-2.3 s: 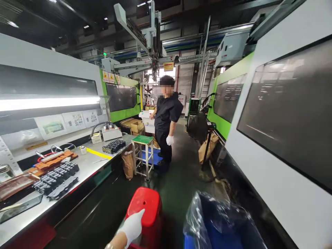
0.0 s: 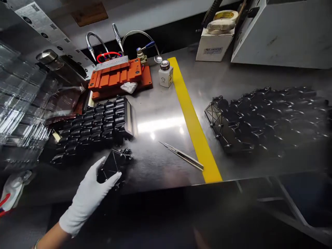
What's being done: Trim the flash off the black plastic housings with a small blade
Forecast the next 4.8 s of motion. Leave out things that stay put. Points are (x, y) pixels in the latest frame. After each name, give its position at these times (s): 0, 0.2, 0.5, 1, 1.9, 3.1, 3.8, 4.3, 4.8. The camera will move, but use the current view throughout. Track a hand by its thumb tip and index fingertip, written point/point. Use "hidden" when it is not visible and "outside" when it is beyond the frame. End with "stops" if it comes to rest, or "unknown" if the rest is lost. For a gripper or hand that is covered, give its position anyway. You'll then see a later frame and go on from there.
black plastic housing: (115, 168) (111, 172) outside hidden (94, 227) (93, 248) outside outside outside
small metal trimming blade: (183, 156) (183, 156) (174, 152) (166, 148) (128, 181) (140, 244) (139, 235) (144, 230) (137, 246)
left hand: (116, 170)/(104, 158) (106, 175)/(97, 161) (99, 204)/(109, 190) (79, 225)/(91, 209) (88, 239)/(107, 205) outside/(98, 230) outside/(95, 231) (88, 248)/(88, 233) (96, 225)/(97, 213)

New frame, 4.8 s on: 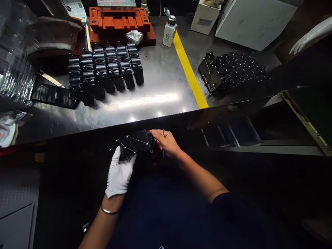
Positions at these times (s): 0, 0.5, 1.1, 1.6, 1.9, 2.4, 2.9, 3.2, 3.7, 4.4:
black plastic housing: (133, 145) (136, 144) (118, 147) (135, 151) (138, 153) (144, 148) (143, 142) (144, 144) (141, 142) (140, 143)
small metal trimming blade: (163, 143) (165, 143) (160, 135) (152, 136) (154, 139) (177, 130) (169, 148) (164, 154) (178, 138) (179, 135)
left hand: (120, 149)/(119, 141) (118, 149)/(119, 141) (128, 150)/(115, 142) (139, 158)/(132, 147) (141, 159)/(137, 149) (137, 165)/(133, 148) (138, 147)/(125, 135) (141, 148)/(127, 136) (131, 149)/(118, 137) (127, 147)/(117, 141)
right hand: (151, 131)/(145, 135) (154, 129)/(146, 136) (153, 135)/(152, 134) (153, 137)/(146, 137) (148, 147)/(144, 141) (163, 135)/(160, 131) (161, 144)/(159, 140) (158, 146)/(154, 141) (164, 144)/(162, 133) (163, 137)/(159, 130)

